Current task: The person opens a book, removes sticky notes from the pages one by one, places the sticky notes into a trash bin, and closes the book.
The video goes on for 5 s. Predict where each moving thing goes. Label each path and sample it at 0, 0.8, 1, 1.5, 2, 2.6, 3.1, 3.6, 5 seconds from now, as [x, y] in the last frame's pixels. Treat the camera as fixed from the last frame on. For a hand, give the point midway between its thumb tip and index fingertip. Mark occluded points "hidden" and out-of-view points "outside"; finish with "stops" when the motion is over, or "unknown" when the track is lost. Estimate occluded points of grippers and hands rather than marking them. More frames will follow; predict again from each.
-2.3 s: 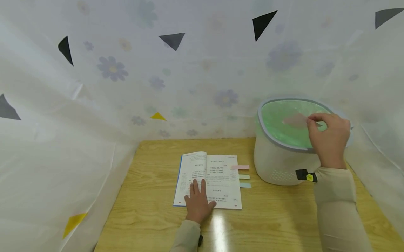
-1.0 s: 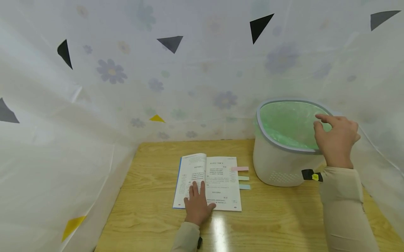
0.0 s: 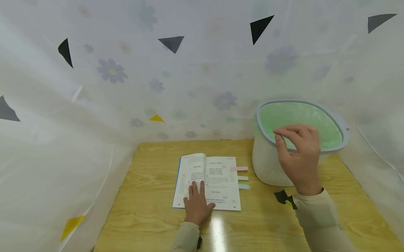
right hand: [278, 133] [237, 159] [235, 162] [236, 167] stops

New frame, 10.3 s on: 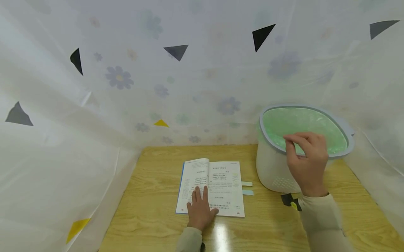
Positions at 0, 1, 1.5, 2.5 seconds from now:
right hand: [289, 137] [242, 181] stops

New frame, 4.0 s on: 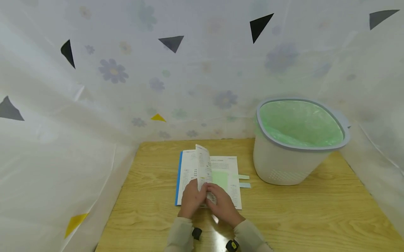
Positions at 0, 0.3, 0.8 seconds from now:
left hand: [206, 183] [197, 182] [202, 182]
right hand: [207, 194] [211, 198] [218, 210]

